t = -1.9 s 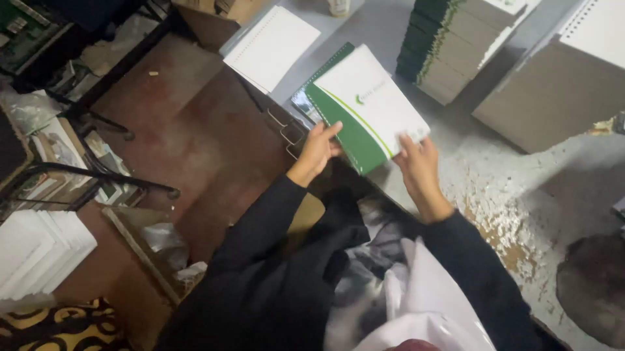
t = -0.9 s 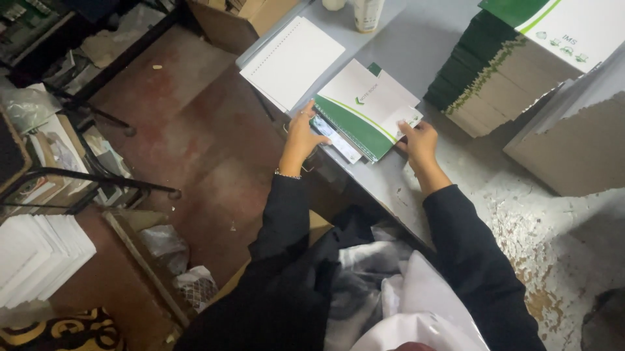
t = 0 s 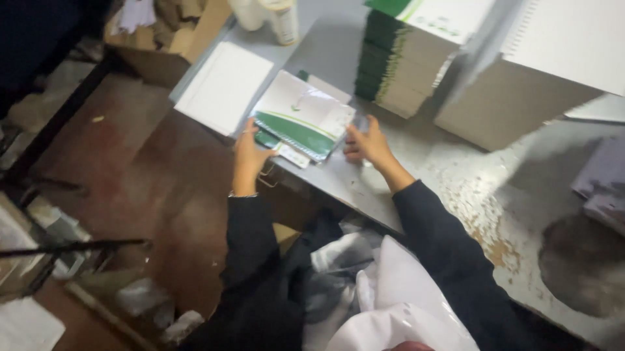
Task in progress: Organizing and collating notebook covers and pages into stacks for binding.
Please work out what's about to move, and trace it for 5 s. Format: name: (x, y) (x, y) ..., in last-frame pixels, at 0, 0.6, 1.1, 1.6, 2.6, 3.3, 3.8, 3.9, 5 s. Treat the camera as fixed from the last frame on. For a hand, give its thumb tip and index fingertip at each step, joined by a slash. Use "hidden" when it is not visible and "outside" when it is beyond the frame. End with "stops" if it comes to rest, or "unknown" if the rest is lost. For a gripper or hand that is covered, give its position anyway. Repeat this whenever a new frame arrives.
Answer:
green and white front cover: (435, 10) (435, 10) (435, 10) (435, 10) (420, 83) (427, 194) (436, 203) (435, 201) (449, 204)
white punched back cover: (576, 39) (576, 39) (576, 39) (576, 39) (589, 28) (623, 199) (529, 242) (540, 243) outside
left hand: (276, 153)/(252, 119) (350, 167)/(339, 126) (400, 196)/(409, 171) (389, 184)/(399, 172) (330, 133)/(323, 131) (392, 215)/(384, 189) (394, 230)/(385, 198) (393, 229)/(383, 199) (388, 215)/(377, 193)
right hand: (346, 124)/(367, 119) outside outside outside (544, 92)/(591, 51) (593, 258)/(614, 261) (478, 285)/(481, 272) (490, 279)/(498, 266) unknown

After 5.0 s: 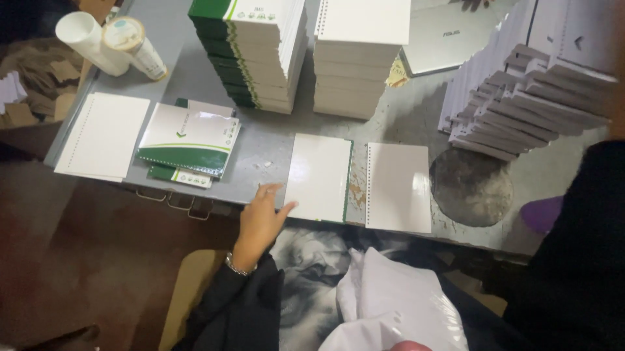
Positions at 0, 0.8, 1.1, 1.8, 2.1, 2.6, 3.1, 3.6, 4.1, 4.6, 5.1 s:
white punched back cover: (398, 187) (398, 187) (398, 187) (398, 187) (398, 187) (398, 187) (398, 187) (398, 187) (398, 187) (398, 187) (387, 197)
block of printed notebook pages: hidden (384, 211) (382, 180) (418, 196) (418, 206) (418, 205) (415, 209) (415, 209) (413, 191) (396, 210) (435, 212)
left hand: (294, 205)/(280, 189) (351, 190)/(360, 190) (341, 180)/(341, 169) (373, 188)/(375, 176) (370, 191)/(374, 176) (368, 192)/(374, 170) (369, 184)/(372, 184) (367, 186)/(372, 184) (365, 190)/(364, 177) (362, 185)/(373, 174) (382, 162)/(383, 148)

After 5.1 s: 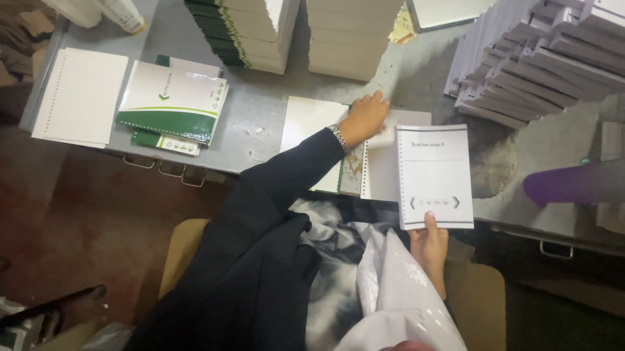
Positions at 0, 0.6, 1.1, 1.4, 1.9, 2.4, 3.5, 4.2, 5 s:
white punched back cover: (384, 156) (374, 160) (373, 152) (350, 120) (346, 106) (346, 98) (370, 85) (355, 74) (341, 69)
block of printed notebook pages: (435, 176) (416, 184) (422, 182) (435, 179) (395, 170) (394, 170) (394, 166) stops
left hand: (382, 124)/(383, 109) (364, 147)/(363, 132) (373, 135)/(372, 130) (366, 134)/(374, 128) (343, 146)/(355, 140) (350, 154)/(351, 140) (355, 155)/(352, 140) (350, 153)/(353, 140) (348, 157)/(345, 141)
right hand: (430, 211)/(429, 200) (420, 214)/(420, 204) (424, 216)/(424, 204) (441, 216)/(444, 201) (418, 199)/(413, 187) (419, 194)/(418, 182) (412, 186)/(430, 168) (414, 188)/(427, 170) (416, 191)/(429, 168)

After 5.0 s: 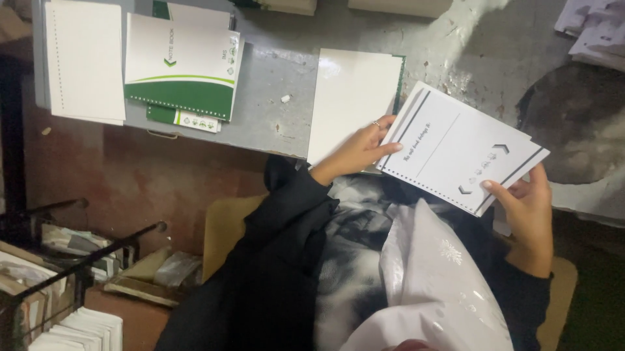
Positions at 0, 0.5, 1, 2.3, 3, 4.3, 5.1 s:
green and white front cover: (354, 103) (354, 103) (354, 103) (354, 103) (354, 103) (354, 103) (379, 133)
white punched back cover: (414, 96) (412, 95) (412, 95) (407, 101) (569, 58) (588, 32) hidden
block of printed notebook pages: (461, 150) (459, 149) (458, 149) (459, 151) (539, 145) (560, 140) (290, 94)
left hand: (400, 147)/(395, 115) (390, 135)/(400, 118) (391, 134)/(400, 118) (401, 136)/(396, 124) (447, 171)/(421, 148) (416, 130)/(408, 89) (238, 133)/(236, 122)
right hand: (486, 183)/(509, 152) (488, 181)/(510, 153) (484, 182)/(507, 152) (482, 184)/(507, 152) (575, 171)/outside (601, 172)/outside (402, 173)/(392, 161)

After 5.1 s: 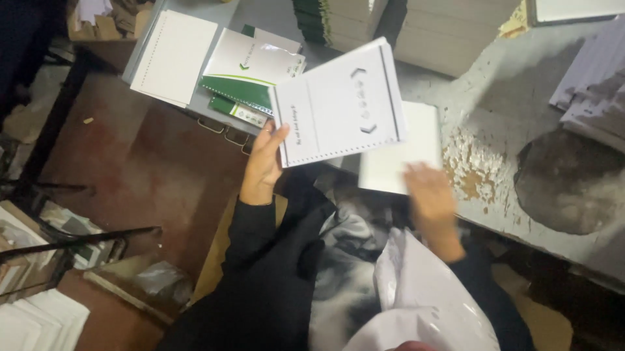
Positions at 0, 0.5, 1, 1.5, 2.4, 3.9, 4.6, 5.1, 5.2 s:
green and white front cover: (402, 151) (464, 172) (433, 159) (430, 159) (451, 162) (445, 166) (341, 141) (416, 151) (430, 151)
white punched back cover: hidden hidden hidden hidden (460, 135) (452, 148) (441, 124) (431, 107) (441, 121)
block of printed notebook pages: (338, 103) (396, 140) (381, 121) (380, 121) (456, 146) (449, 156) (436, 135) (426, 119) (437, 130)
left hand: (288, 124)/(288, 116) (386, 142)/(379, 132) (386, 140)/(383, 138) (387, 148)/(382, 141) (390, 154)/(389, 138) (383, 155)/(379, 140) (265, 130)/(286, 132) (361, 139)/(360, 122) (371, 139)/(371, 127)
right hand: (416, 187)/(410, 174) (497, 198)/(531, 185) (466, 185)/(496, 172) (465, 178)/(493, 162) (473, 185)/(504, 165) (469, 195)/(478, 181) (382, 152)/(381, 143) (461, 164)/(466, 158) (477, 172)/(484, 171)

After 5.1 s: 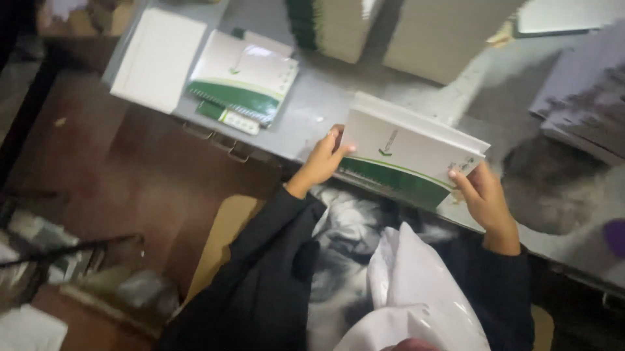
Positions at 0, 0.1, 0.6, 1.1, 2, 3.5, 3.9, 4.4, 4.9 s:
green and white front cover: (408, 160) (422, 159) (430, 182) (432, 172) (407, 161) (244, 82) (245, 82) (248, 82) (250, 82)
white punched back cover: (423, 116) (433, 130) (434, 174) (437, 161) hidden hidden hidden hidden hidden
block of printed notebook pages: (418, 128) (429, 139) (432, 178) (435, 166) (406, 148) hidden hidden hidden hidden
left hand: (354, 147)/(353, 131) (364, 148)/(364, 136) (388, 161)/(391, 141) (387, 156)/(387, 146) (377, 158)/(381, 138) (211, 84)/(208, 77) (212, 85)/(210, 79) (208, 86)/(209, 80) (203, 88)/(201, 68)
right hand: (452, 172)/(456, 166) (467, 180)/(474, 178) (460, 189)/(475, 167) (454, 184)/(462, 174) (440, 170)/(443, 162) (253, 89)/(269, 103) (255, 91)/(269, 107) (257, 95)/(269, 109) (270, 30)/(282, 34)

